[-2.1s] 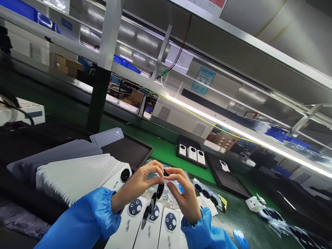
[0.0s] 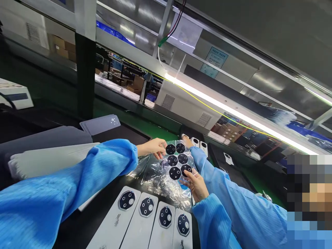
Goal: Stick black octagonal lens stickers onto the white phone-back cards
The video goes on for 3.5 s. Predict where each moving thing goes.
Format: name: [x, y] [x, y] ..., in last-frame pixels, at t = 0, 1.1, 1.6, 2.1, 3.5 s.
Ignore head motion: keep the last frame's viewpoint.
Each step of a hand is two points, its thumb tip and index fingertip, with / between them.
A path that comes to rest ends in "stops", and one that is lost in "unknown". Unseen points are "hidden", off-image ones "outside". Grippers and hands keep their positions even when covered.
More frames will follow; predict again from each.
clear sheet of six black lens stickers: [177, 161] [183, 178] [181, 177] [179, 175] [182, 179]
left hand: [170, 148]/[169, 149] [177, 161]/[175, 161] [178, 160]/[177, 160] [178, 160]/[177, 160] [181, 164]/[181, 159]
right hand: [184, 167]/[186, 168] [188, 179]/[189, 175] [175, 159]/[176, 157] [173, 159]/[173, 156] [183, 181]/[183, 181]

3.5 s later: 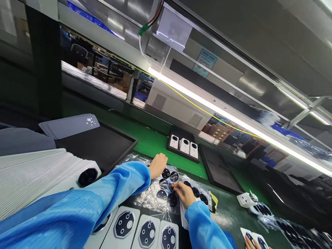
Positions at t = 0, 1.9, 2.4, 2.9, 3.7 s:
clear sheet of six black lens stickers: [168, 187] [170, 189] [169, 190] [162, 194] [162, 194]
clear protective plastic film: [170, 181] [186, 215] hidden hidden [128, 168]
left hand: [169, 169]/[169, 163] [167, 201]/[176, 198] [167, 203]/[177, 198] [184, 182]/[187, 173] [127, 164]/[128, 159]
right hand: [171, 188]/[170, 187] [190, 239]/[188, 223] unknown

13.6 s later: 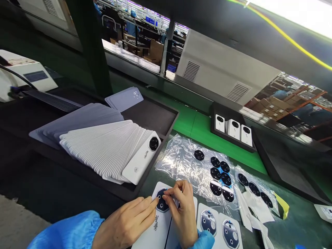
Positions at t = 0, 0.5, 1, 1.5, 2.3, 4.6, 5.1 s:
left hand: [152, 215]/[158, 210] [149, 214]/[157, 211] [150, 214]/[155, 211] [150, 214]/[156, 209] [149, 213]/[155, 209] [153, 226]/[154, 224] [153, 226]/[156, 224]
right hand: [168, 191]/[165, 196] [168, 189]/[162, 195] [167, 189]/[162, 196] [166, 188]/[161, 197] [167, 188]/[159, 198] [183, 217]/[180, 226] [170, 204]/[166, 209]

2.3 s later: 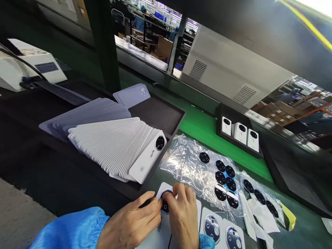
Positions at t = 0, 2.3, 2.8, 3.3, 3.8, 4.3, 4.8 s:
left hand: [156, 217]/[160, 211] [159, 230]/[160, 227] stops
right hand: [174, 191]/[165, 200] [190, 223]/[186, 231] [176, 207]/[172, 212] [174, 204]/[168, 212] stops

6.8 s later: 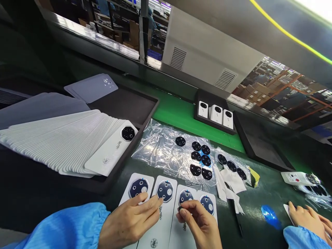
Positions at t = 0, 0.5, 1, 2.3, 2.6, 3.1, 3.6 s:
right hand: [183, 207]/[180, 210] [179, 198]/[174, 202] [173, 191]/[166, 197] [172, 190]/[166, 199] [171, 188]/[168, 194] [169, 192]/[165, 197] [170, 193]/[166, 198]

